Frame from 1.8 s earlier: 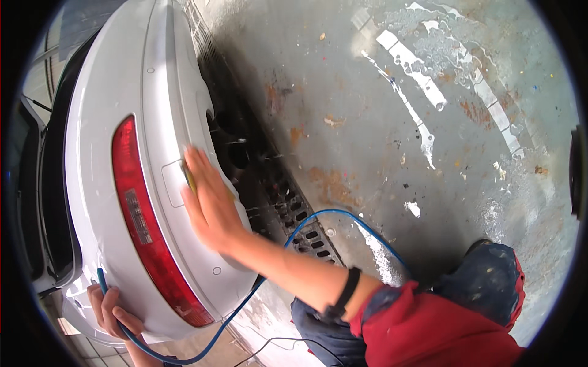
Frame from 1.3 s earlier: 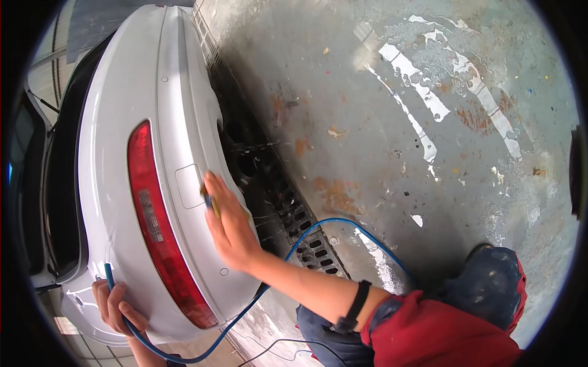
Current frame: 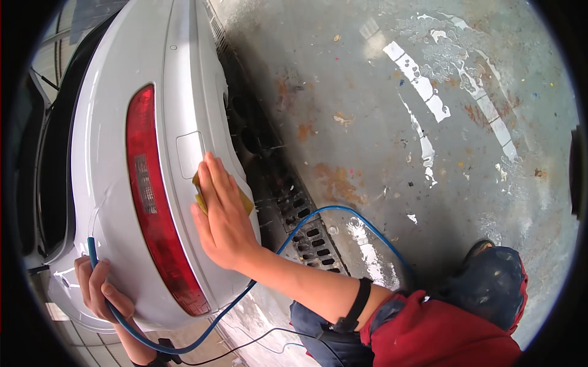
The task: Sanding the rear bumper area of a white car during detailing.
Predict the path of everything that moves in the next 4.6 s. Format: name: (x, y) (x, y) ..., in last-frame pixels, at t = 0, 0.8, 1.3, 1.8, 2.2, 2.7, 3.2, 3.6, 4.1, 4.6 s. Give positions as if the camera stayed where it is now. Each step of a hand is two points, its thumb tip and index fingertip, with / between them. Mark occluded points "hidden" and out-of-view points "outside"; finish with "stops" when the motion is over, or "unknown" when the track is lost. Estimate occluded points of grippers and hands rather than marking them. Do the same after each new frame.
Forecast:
yellow sanding pad with dark sandpaper: (221, 195) (204, 162) (209, 153) (204, 136) (198, 143) (210, 189) (230, 215) (213, 178) (235, 200) (232, 144)
left hand: (102, 283)/(101, 262) (103, 282)/(103, 261) (104, 284)/(102, 262) (112, 289)/(107, 264) (110, 285)/(107, 264) (109, 283)/(106, 262) (113, 280)/(110, 263) (108, 285)/(105, 263) (108, 279)/(106, 261) (113, 277)/(114, 265)
right hand: (189, 185)/(202, 145) (191, 183)/(186, 151) (202, 179)/(196, 148) (204, 161)/(198, 138) (190, 168)/(192, 131) (189, 212)/(186, 173) (207, 200)/(224, 161) (197, 167)/(210, 132) (239, 201)/(234, 180) (231, 160)/(237, 161)

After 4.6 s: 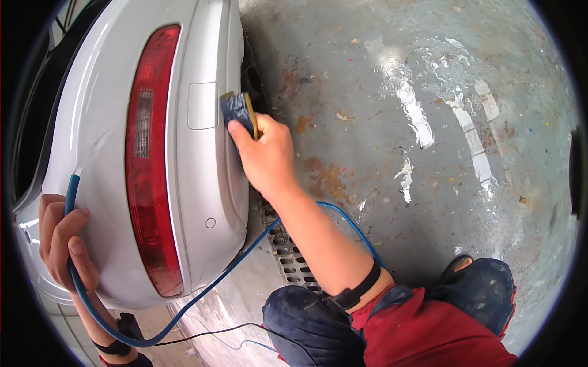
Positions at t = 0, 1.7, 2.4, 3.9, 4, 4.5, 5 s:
yellow sanding pad with dark sandpaper: (239, 112) (199, 185) (218, 198) (235, 220) (232, 196) (233, 89) (253, 235)
blue water hose: (143, 344) (193, 358) (197, 362) (214, 358) (214, 357) (218, 347) (218, 346)
left hand: (77, 233)/(81, 218) (177, 322)/(182, 298) (178, 323)/(184, 300) (187, 299)/(189, 275) (187, 298)/(190, 275) (197, 289)/(197, 269) (193, 291)/(193, 265)
right hand: (235, 128)/(240, 131) (198, 220)/(209, 175) (204, 209)/(229, 169) (218, 214)/(230, 174) (219, 204)/(229, 165) (227, 106)/(218, 115) (253, 243)/(250, 226)

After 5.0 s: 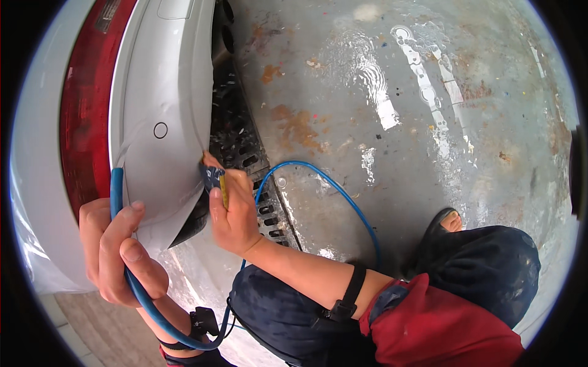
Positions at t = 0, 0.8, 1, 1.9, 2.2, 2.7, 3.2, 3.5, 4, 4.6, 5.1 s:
yellow sanding pad with dark sandpaper: (215, 180) (220, 165) (218, 195) (214, 213) (210, 216) (225, 207) (210, 175) (200, 197) (198, 200) (200, 213) (216, 192)
blue water hose: (179, 336) (208, 323) (208, 322) (206, 318) (211, 319) (205, 321) (194, 329) (195, 326) (210, 326) (209, 325) (217, 332)
left hand: (128, 237)/(133, 203) (183, 254)/(186, 242) (189, 253)/(190, 243) (173, 247)/(177, 234) (177, 247)/(180, 234) (183, 265)/(185, 252) (173, 300)/(172, 273) (186, 299)/(187, 274) (202, 305)/(203, 279) (202, 301)/(205, 276) (209, 289)/(209, 270)
right hand: (216, 188)/(212, 169) (215, 173)/(214, 166) (208, 182)/(203, 175) (207, 188)/(203, 185) (201, 195)/(193, 191) (219, 182)/(220, 181) (224, 175)/(219, 131) (202, 194)/(210, 148) (201, 211)/(213, 174) (202, 214)/(214, 177) (209, 193)/(212, 170)

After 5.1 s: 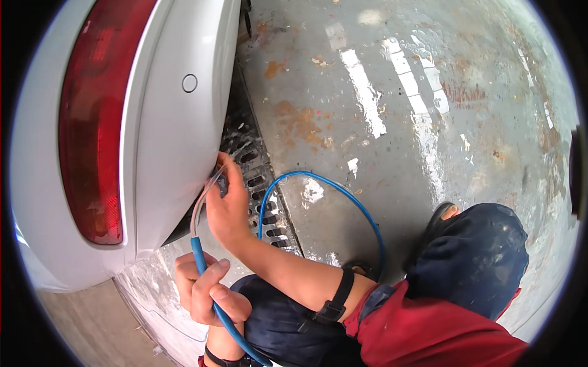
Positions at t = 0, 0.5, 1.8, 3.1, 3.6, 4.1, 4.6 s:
yellow sanding pad with dark sandpaper: (221, 181) (198, 198) (277, 17) outside outside outside outside
blue water hose: (234, 335) (239, 326) (156, 360) hidden hidden hidden hidden
left hand: (224, 283)/(222, 261) (195, 252)/(204, 242) (110, 266)/(116, 228) unknown
right hand: (213, 182)/(218, 157) (203, 184)/(195, 178) (291, 3)/outside outside outside outside outside

